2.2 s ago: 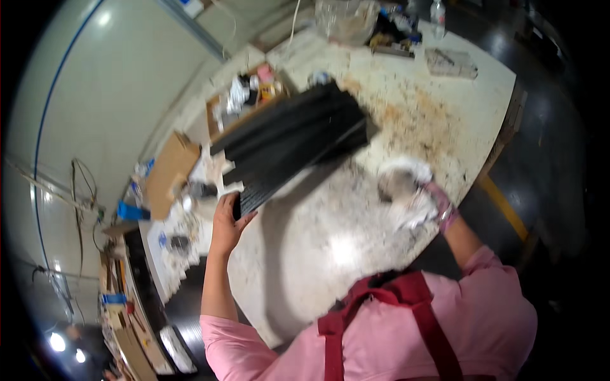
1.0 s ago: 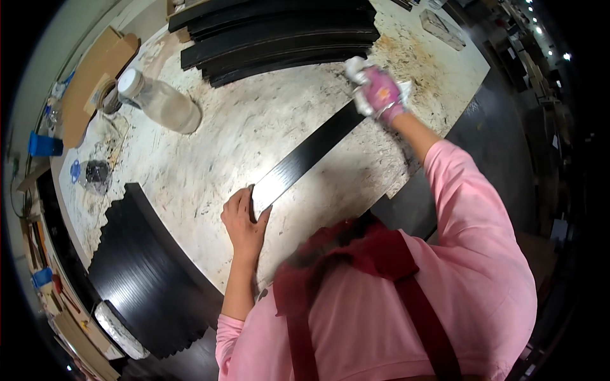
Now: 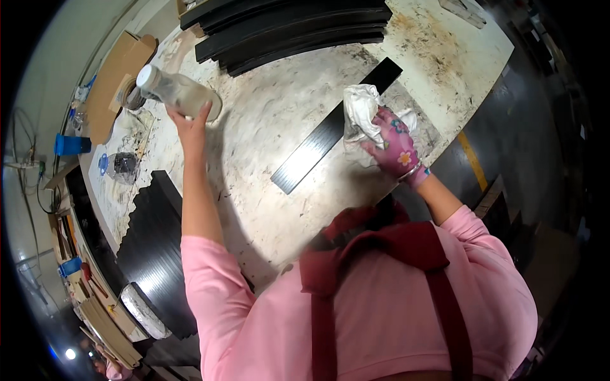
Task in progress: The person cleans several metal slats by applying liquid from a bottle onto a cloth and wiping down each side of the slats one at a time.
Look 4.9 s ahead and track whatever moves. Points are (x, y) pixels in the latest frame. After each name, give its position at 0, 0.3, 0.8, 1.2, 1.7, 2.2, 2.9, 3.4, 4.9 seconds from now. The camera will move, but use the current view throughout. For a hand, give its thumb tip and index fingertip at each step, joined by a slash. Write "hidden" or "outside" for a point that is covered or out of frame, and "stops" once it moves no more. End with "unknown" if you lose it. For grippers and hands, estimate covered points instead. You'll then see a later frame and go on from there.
stained white cloth: (363, 119) (389, 118) (373, 138) (372, 143) (420, 103) (323, 136) (416, 70) (356, 67) (315, 154)
clear bottle with white cap: (181, 93) (219, 80) (292, 133) (300, 133) (191, 85) (188, 96) stops
long black slat: (334, 127) (334, 127) (334, 127) (334, 127) (334, 127) (347, 120) (347, 119) (326, 133) (324, 134)
left hand: (205, 104)/(168, 100) (232, 109)/(200, 87) (257, 155)/(287, 114) (266, 146)/(296, 112) (216, 94)/(182, 82) (295, 195)/(278, 170) (292, 191)/(284, 172) (275, 192)/(296, 194) (275, 190)/(296, 193)
right hand: (366, 142)/(372, 118) (397, 124)/(384, 110) (385, 154)/(371, 148) (379, 171)/(370, 152) (441, 114)/(421, 100) (327, 161)/(310, 140) (407, 56)/(409, 54) (342, 68)/(339, 80) (318, 167)/(309, 161)

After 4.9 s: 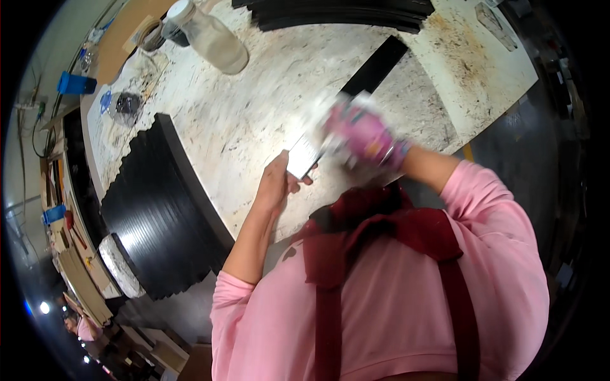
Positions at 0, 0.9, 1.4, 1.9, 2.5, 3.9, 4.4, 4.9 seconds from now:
stained white cloth: (334, 122) (354, 107) (394, 59) (394, 44) (375, 75) (392, 74) (388, 76) (462, 96)
long black slat: (347, 103) (348, 107) (349, 107) (354, 101) (360, 108) (191, 185) (194, 178) (194, 178)
long black slat: hidden hidden hidden hidden hidden outside outside (375, 65)
left hand: (284, 152)/(304, 159) (285, 148)/(306, 156) (284, 152)/(300, 167) (292, 159)/(299, 169) (330, 151)/(320, 134) (212, 207)/(191, 195) (275, 18)/outside (316, 99)/(310, 66)
right hand: (334, 136)/(327, 128) (351, 130)/(346, 123) (390, 65)/(389, 63) (385, 46)/(384, 51) (385, 89)/(380, 73) (398, 77)/(395, 65) (394, 84)/(392, 72) (468, 92)/(465, 82)

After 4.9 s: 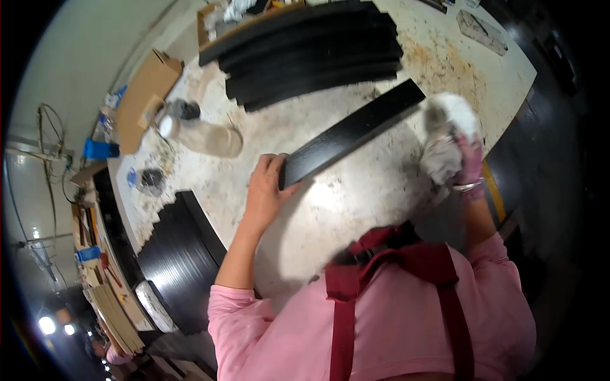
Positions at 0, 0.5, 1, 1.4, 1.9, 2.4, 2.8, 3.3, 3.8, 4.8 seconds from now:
stained white cloth: (446, 138) (398, 138) (345, 174) (387, 140) (413, 128) (373, 140) (422, 155) (406, 165) (387, 185) (355, 178)
clear bottle with white cap: (204, 136) (204, 136) (204, 136) (204, 136) (204, 136) (204, 136) (204, 136) (262, 142) (319, 169) (303, 163)
long black slat: (351, 131) (339, 178) (329, 182) (329, 179) (339, 178) (344, 179) (367, 193) stops
left hand: (297, 180)/(286, 152) (294, 219)/(279, 195) (295, 216)/(263, 186) (290, 216)/(269, 192) (291, 216)/(280, 198) (289, 216)/(278, 197) (221, 161)/(191, 147) (266, 166)/(244, 131) (282, 189)/(296, 155) (280, 181)/(289, 147)
right hand: (451, 133)/(449, 120) (404, 140)/(399, 122) (347, 186)/(336, 178) (381, 145)/(378, 141) (403, 128)/(401, 118) (374, 145)/(370, 139) (441, 134)/(428, 134) (420, 158)/(407, 156) (391, 175)/(380, 168) (368, 160)/(355, 162)

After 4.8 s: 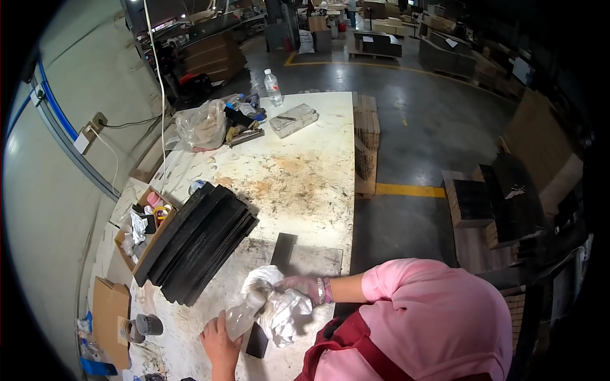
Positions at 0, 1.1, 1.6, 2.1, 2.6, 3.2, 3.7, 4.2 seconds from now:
stained white cloth: (275, 303) (260, 331) (265, 314) (270, 267) (249, 277) (237, 350) (218, 321) (276, 234)
clear bottle with white cap: (239, 317) (173, 327) stops
long black slat: (272, 291) (258, 309) (257, 301) (261, 300) (266, 319) (283, 305) (272, 299) (271, 304)
left hand: (238, 337)/(224, 313) (271, 352)/(237, 348) (273, 355)/(247, 350) (273, 359)/(253, 351) (294, 298)/(267, 288) (280, 289)/(267, 282) (280, 289)/(269, 278) (236, 285)/(258, 278)
right hand: (273, 287)/(266, 294) (277, 335)/(267, 334) (271, 314)/(263, 313) (275, 273)/(269, 266) (256, 272)/(243, 273) (255, 367)/(249, 365) (228, 328)/(225, 330) (275, 223)/(265, 219)

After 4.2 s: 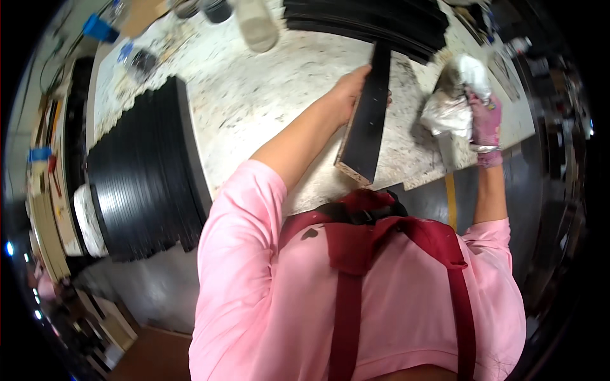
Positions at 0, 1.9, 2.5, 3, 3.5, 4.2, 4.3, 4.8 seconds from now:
stained white cloth: (454, 97) (412, 112) (391, 76) (386, 69) (387, 81) (413, 92) (423, 102) (446, 142)
long black slat: (370, 114) (324, 118) (315, 125) (320, 119) (313, 125) (200, 145) stops
left hand: (371, 66)/(389, 88) (277, 143)/(263, 118) (280, 186)/(244, 155) (274, 191)/(253, 160) (316, 147)/(306, 117) (242, 112)/(229, 86) (291, 72)/(289, 45) (335, 33)/(342, 8)
right hand: (467, 94)/(466, 82) (419, 117)/(416, 100) (381, 71)/(376, 68) (377, 75)/(374, 70) (391, 82)/(390, 69) (420, 85)/(413, 79) (439, 95)/(427, 86) (464, 145)/(455, 132)

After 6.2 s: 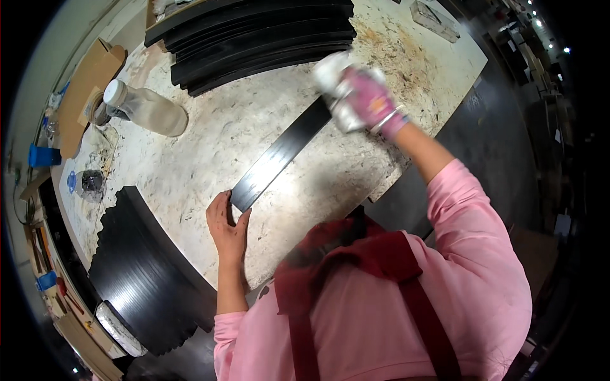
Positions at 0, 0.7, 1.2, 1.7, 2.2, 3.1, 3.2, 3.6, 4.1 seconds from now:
stained white cloth: (340, 90) (310, 107) (279, 139) (361, 74) (333, 140) (335, 150) (337, 153) (329, 165) (346, 142)
clear bottle with white cap: (150, 110) (150, 110) (150, 110) (150, 110) (147, 102) (242, 161) (235, 163) (264, 165) (163, 109)
long black slat: (293, 141) (282, 147) (267, 150) (276, 144) stops
left hand: (248, 213)/(228, 194) (252, 208)/(221, 187) (225, 208)/(239, 207) (224, 214)/(228, 208) (172, 109)/(136, 105) (220, 164)/(252, 125) (214, 164)/(247, 127) (245, 168)/(266, 133) (184, 112)/(144, 103)
right hand: (351, 90)/(343, 82) (307, 107)/(308, 103) (292, 150)/(285, 138) (359, 66)/(354, 58) (357, 128)/(339, 125) (348, 146)/(328, 148) (355, 147)/(334, 149) (345, 143)/(326, 143) (366, 134)/(350, 130)

